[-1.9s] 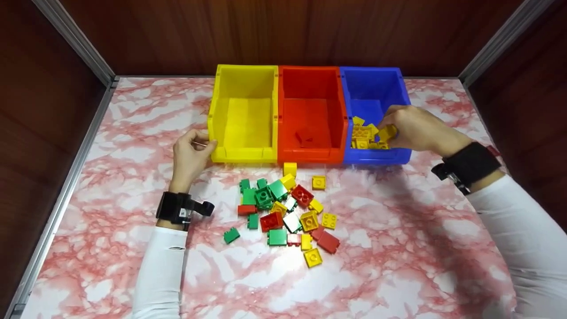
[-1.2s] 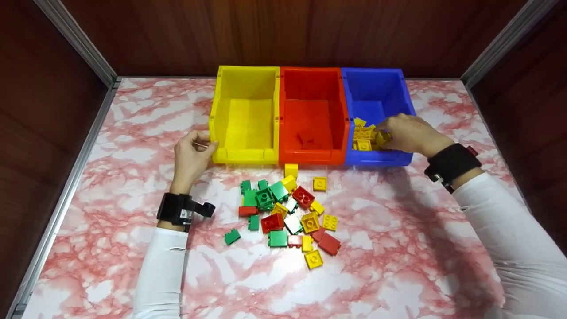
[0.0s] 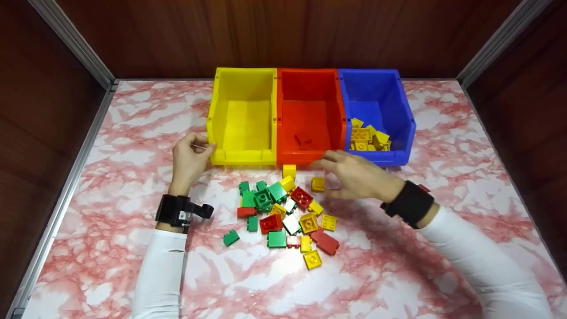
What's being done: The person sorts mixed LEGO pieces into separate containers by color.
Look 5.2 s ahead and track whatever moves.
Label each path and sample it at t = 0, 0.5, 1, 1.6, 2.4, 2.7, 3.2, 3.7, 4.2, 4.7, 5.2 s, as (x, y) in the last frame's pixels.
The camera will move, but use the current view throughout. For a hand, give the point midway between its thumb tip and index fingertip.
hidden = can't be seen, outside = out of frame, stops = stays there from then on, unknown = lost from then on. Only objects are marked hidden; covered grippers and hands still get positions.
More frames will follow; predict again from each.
yellow square brick: (318, 184) (318, 186) (330, 185) (367, 153) (366, 136) stops
red square brick: (301, 198) (301, 198) (301, 198) (301, 198) (301, 198) (301, 198) (301, 198) (300, 196) (305, 187) (310, 156) (305, 128)
right hand: (322, 180) (316, 190) (329, 191) (367, 157) (362, 140) (355, 136) (315, 172) (299, 197) (303, 191) (308, 161) (304, 131)

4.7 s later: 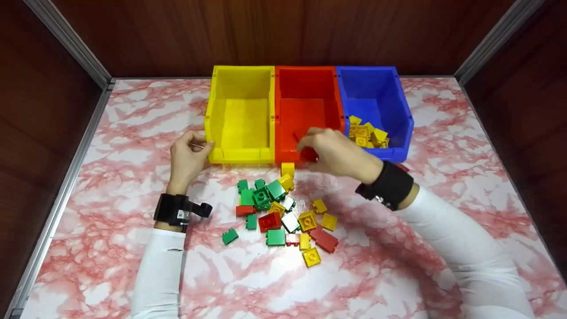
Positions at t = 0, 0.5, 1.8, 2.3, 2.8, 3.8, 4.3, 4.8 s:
red square brick: (308, 154) (303, 126) (293, 140) stops
small yellow brick: (319, 206) (319, 206) (319, 206) (319, 206) (319, 208) (373, 140) (365, 129) (366, 129)
right hand: (306, 159) (302, 129) (306, 147) (320, 194) (320, 211) (370, 143) (366, 131) (363, 128)

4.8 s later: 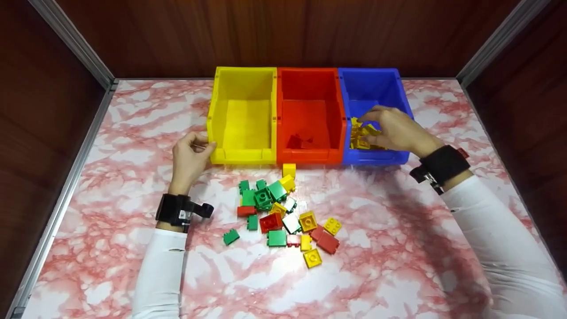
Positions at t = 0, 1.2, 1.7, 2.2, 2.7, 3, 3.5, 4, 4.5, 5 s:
yellow square brick: (307, 222) (308, 222) (313, 216) (352, 179) (372, 138) (369, 125) (359, 130) stops
right hand: (365, 129) (305, 224) (311, 219) (348, 181) (367, 139) (364, 125) (361, 125) (359, 147) (335, 208) (331, 228)

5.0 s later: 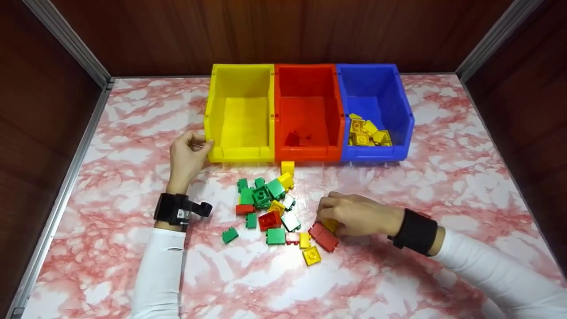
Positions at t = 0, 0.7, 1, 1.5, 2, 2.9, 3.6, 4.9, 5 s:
yellow square brick: (330, 224) (348, 185) (382, 142) (381, 135) (377, 136) stops
red square brick: (327, 241) (327, 241) (327, 241) (327, 241) (327, 241) (325, 242) (337, 225) (341, 209) (341, 200)
right hand: (330, 225) (346, 191) (381, 146) (384, 135) (375, 139) (330, 225) (339, 227) (340, 212) (340, 204)

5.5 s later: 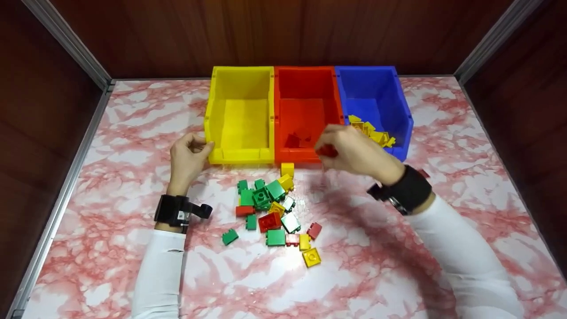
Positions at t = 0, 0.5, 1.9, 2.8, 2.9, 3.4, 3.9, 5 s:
red square brick: (327, 152) (307, 122) (307, 144) stops
small red brick: (315, 230) (315, 230) (315, 230) (314, 231) (317, 228) (319, 197) (314, 144) (302, 136)
right hand: (322, 154) (306, 126) (305, 191) (314, 233) (315, 231) (318, 201) (309, 149) (297, 139)

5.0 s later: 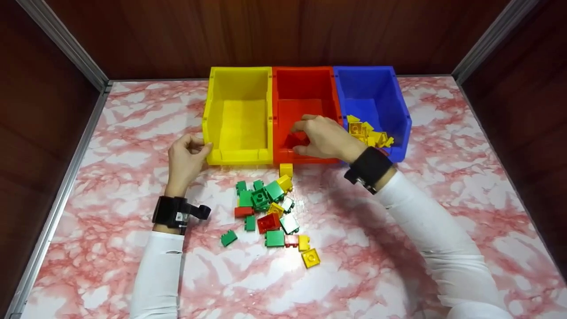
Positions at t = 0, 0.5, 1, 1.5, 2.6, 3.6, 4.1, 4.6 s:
small yellow brick: (304, 242) (304, 242) (304, 242) (304, 242) (319, 214) (331, 198) (370, 147) (374, 134)
right hand: (296, 140) (297, 169) (308, 235) (308, 243) (317, 210) (331, 204) (364, 150) (371, 133)

